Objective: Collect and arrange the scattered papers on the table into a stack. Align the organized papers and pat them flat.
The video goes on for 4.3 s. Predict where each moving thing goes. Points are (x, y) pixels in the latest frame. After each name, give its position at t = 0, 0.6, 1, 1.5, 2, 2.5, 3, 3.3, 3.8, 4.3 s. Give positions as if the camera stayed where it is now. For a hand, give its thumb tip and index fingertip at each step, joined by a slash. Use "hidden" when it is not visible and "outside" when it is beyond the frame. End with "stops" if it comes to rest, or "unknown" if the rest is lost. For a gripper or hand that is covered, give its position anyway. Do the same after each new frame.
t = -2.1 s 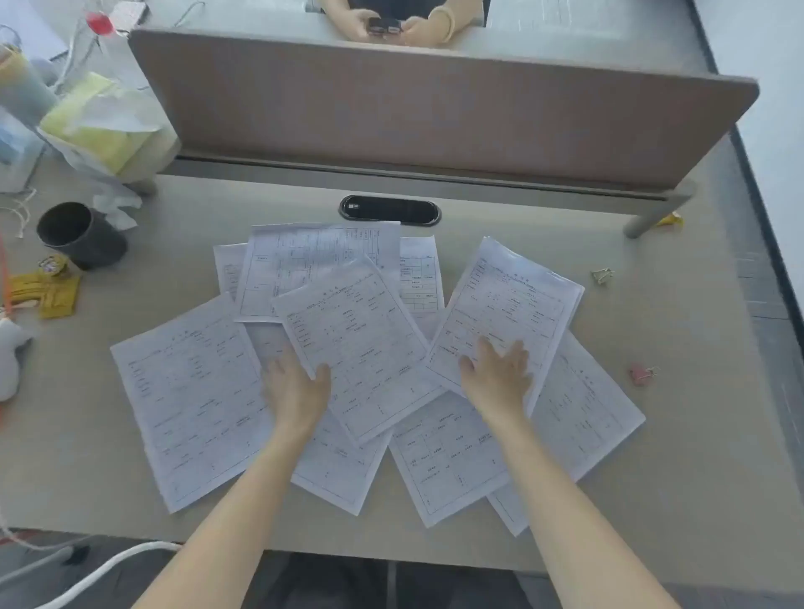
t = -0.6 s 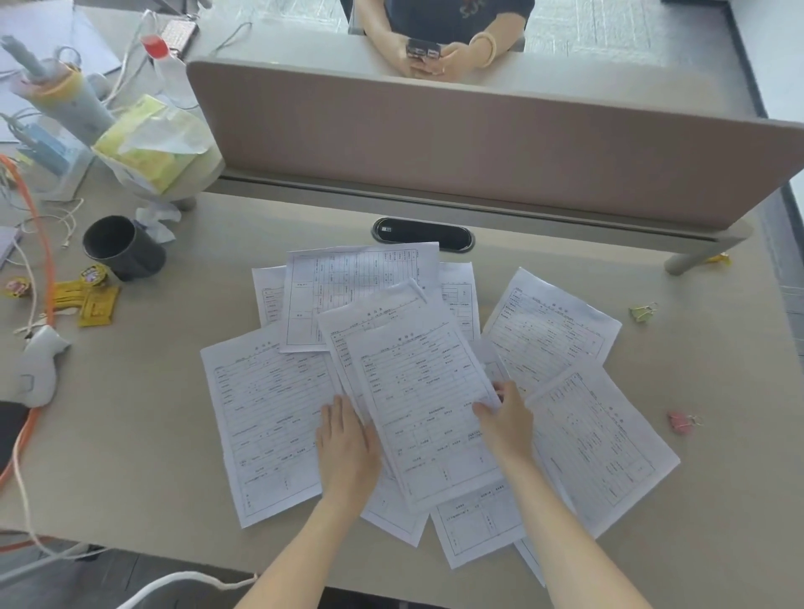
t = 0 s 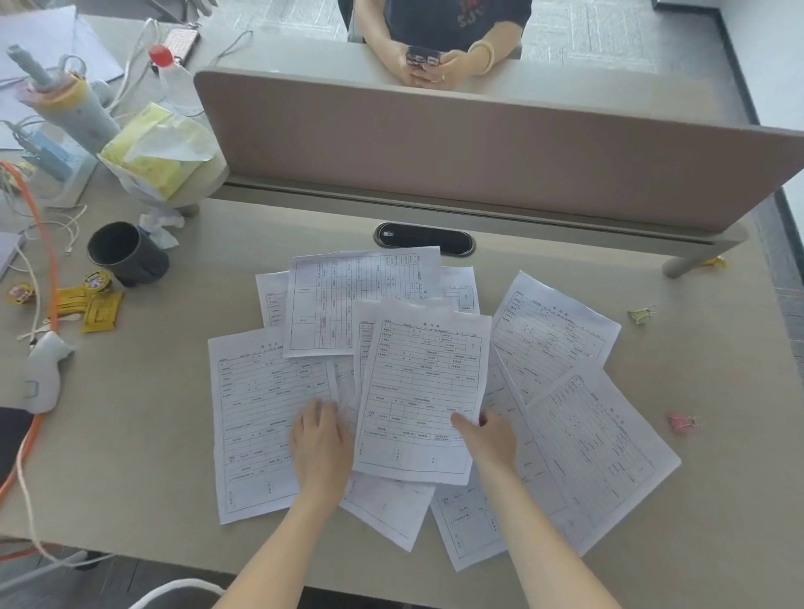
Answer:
stack of printed paper forms: (422, 396) (438, 392) (429, 398) (417, 419) (405, 437) (415, 437) (428, 376) (437, 352) (443, 402) (446, 390)
left hand: (333, 430)/(331, 415) (334, 435)/(239, 414) (316, 444)/(282, 440) (381, 460)/(381, 460) (365, 498)/(374, 473) (348, 439)/(369, 446) (368, 408)/(377, 386) (387, 377)/(385, 355) (407, 376)/(415, 363) (405, 378)/(410, 377)
right hand: (455, 415)/(460, 421) (478, 397)/(476, 384) (466, 406)/(462, 394) (452, 419)/(446, 418) (440, 443)/(433, 438) (452, 443)/(450, 428) (476, 403)/(471, 370) (490, 380)/(497, 352) (494, 349)/(499, 348) (518, 386)/(513, 378)

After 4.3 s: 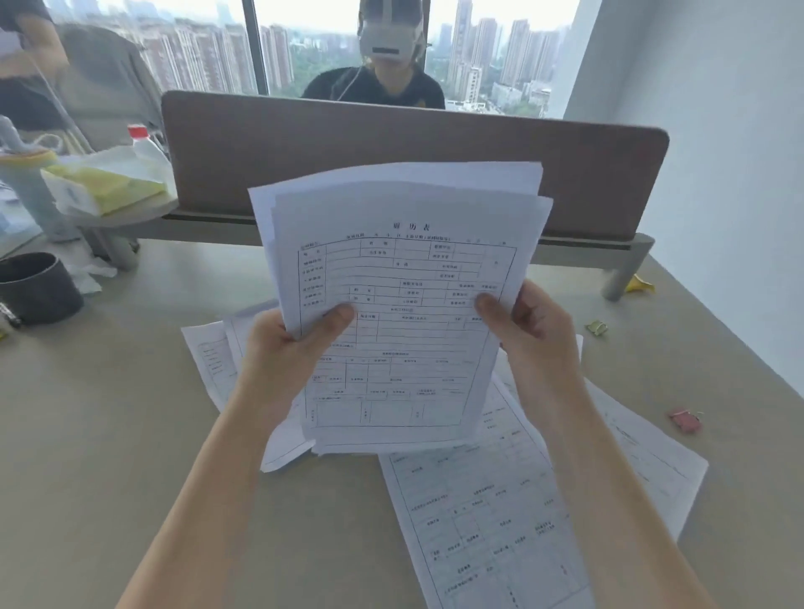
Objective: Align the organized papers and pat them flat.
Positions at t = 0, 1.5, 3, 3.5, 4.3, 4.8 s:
stack of printed paper forms: (400, 316) (403, 419) (376, 451) (375, 442) stops
left hand: (348, 309)/(354, 300) (352, 411)/(363, 403) (336, 418)/(345, 416) (329, 413)/(337, 411) (326, 413)/(335, 407) (327, 411)/(338, 404)
right hand: (481, 301)/(473, 283) (483, 413)/(459, 403) (608, 498)/(621, 514) (613, 434)/(639, 403) (530, 384)/(530, 390) (547, 391)/(542, 392)

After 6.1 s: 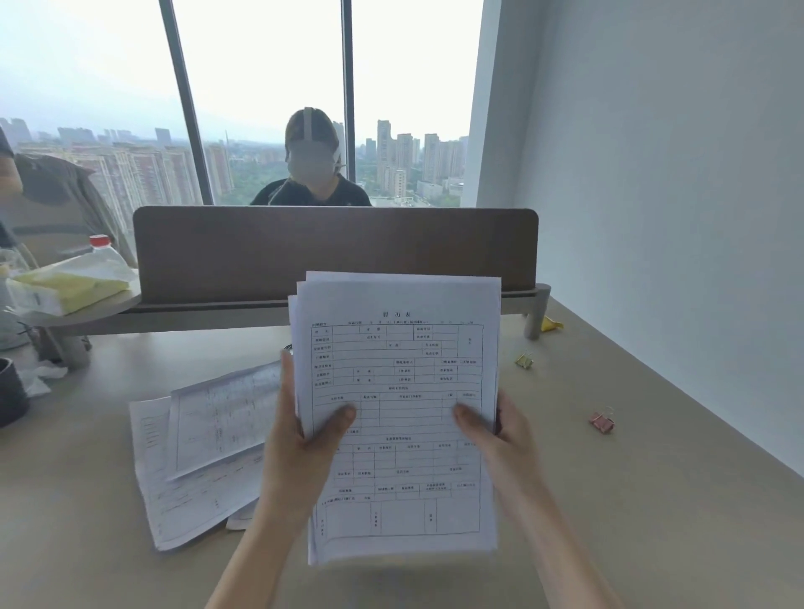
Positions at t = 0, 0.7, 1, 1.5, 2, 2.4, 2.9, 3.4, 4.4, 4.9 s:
stack of printed paper forms: (400, 421) (378, 421) (334, 427) (200, 469) (211, 475) (239, 483) (225, 481) (230, 485) (238, 486) (287, 477)
left hand: (351, 411)/(312, 352) (341, 442)/(354, 420) (280, 430)/(297, 418) (142, 470)/(162, 475) (156, 475)/(174, 480) (181, 478)/(198, 486) (172, 482)/(189, 485) (179, 479)/(195, 485) (186, 484)/(191, 480) (211, 472)/(222, 470)
right hand: (457, 410)/(451, 385) (418, 423)/(410, 411) (380, 398)/(360, 397) (307, 430)/(317, 470) (336, 447)/(347, 421) (337, 440)/(340, 451) (384, 408)/(380, 410) (306, 431)/(317, 416) (410, 449)/(401, 441) (392, 440)/(377, 431)

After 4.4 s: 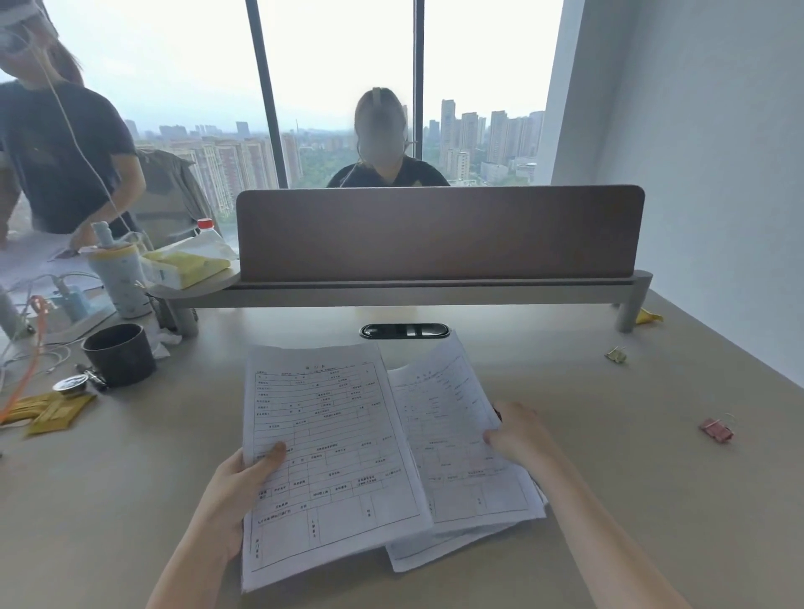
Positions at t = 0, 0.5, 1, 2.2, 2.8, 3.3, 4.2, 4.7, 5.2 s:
stack of printed paper forms: (329, 455) (375, 451) (412, 424) (454, 386) (458, 383) (459, 418) (500, 445) (532, 464) (567, 386)
left hand: (286, 447)/(289, 444) (308, 439)/(316, 438) (362, 412)/(369, 405) (407, 374)/(414, 366) (414, 379)/(423, 370) (405, 376)/(423, 386) (448, 371)/(458, 384) (486, 385)/(494, 397) (491, 386)/(513, 390)
right hand: (494, 437)/(484, 428) (476, 426)/(462, 417) (485, 383)/(447, 389) (501, 359)/(497, 349) (500, 377)/(492, 367) (514, 373)/(500, 368) (555, 398)/(533, 395) (591, 396)/(571, 414) (674, 396)/(643, 391)

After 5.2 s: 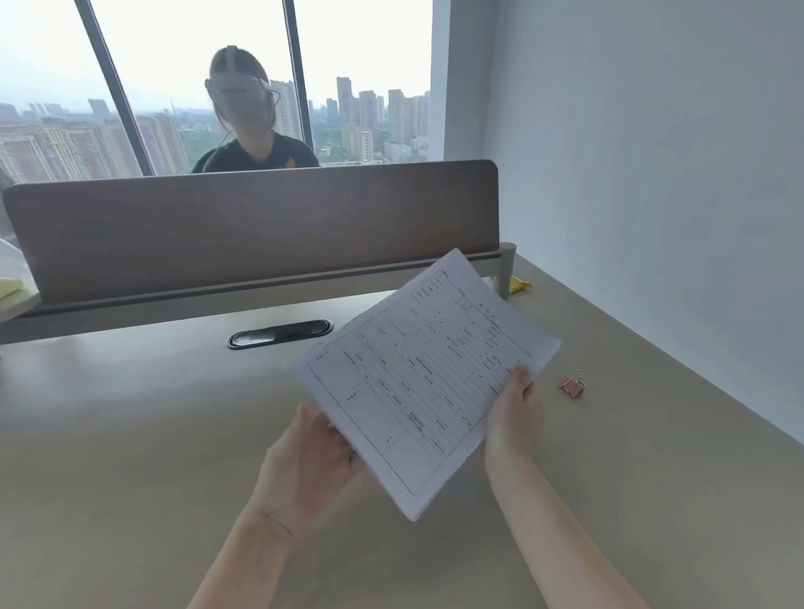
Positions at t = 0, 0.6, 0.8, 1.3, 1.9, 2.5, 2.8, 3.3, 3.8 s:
stack of printed paper forms: (425, 377) (360, 385) (348, 384) (338, 408) (345, 379) (353, 376) (332, 374) (320, 390) (339, 395)
left hand: (330, 399)/(371, 391) (268, 407)/(285, 392) (253, 410)/(263, 393) (263, 439)/(260, 424) (308, 417)/(316, 419) (270, 366)/(292, 362) (283, 361)/(287, 350) (271, 357)/(282, 348) (272, 362)/(303, 355)
right hand: (525, 367)/(499, 367) (453, 372)/(459, 353) (452, 376)/(445, 367) (433, 411)/(424, 391) (412, 394)/(396, 381) (428, 356)/(413, 348) (408, 357)/(385, 349) (369, 364)/(356, 368) (391, 361)/(379, 365)

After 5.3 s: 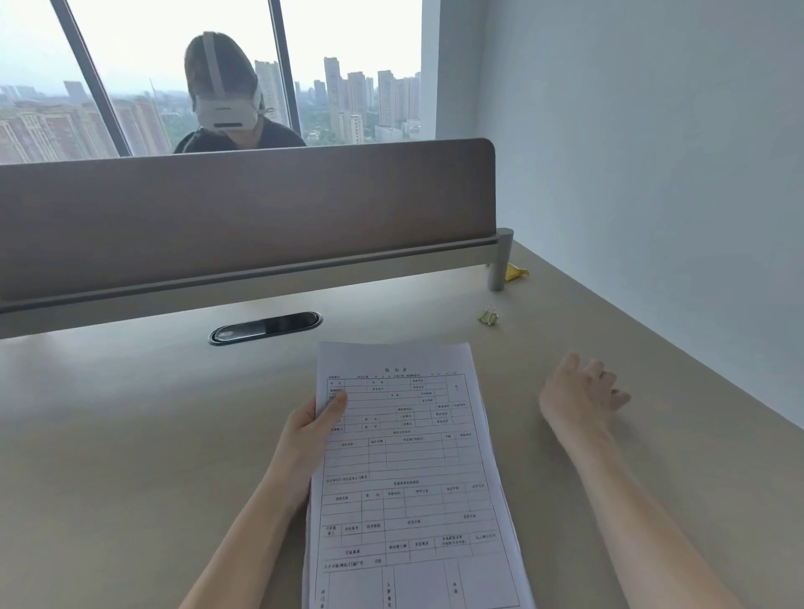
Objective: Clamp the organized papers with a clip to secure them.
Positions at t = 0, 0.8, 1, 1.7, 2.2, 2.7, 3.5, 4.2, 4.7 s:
stack of printed paper forms: (408, 475) (406, 457) (408, 448) (404, 445) (405, 446) stops
pink binder clip: hidden (464, 328) (407, 329) (363, 334) (363, 337) (362, 333) (359, 345) (361, 352) (353, 348)
right hand: (553, 384)/(577, 366) (460, 319)/(467, 323) (412, 320)/(413, 329) (361, 320)/(370, 335) (361, 326)/(360, 335) (361, 316)/(360, 325) (359, 329)/(357, 335) (360, 330)/(363, 349) (439, 319)/(434, 324)

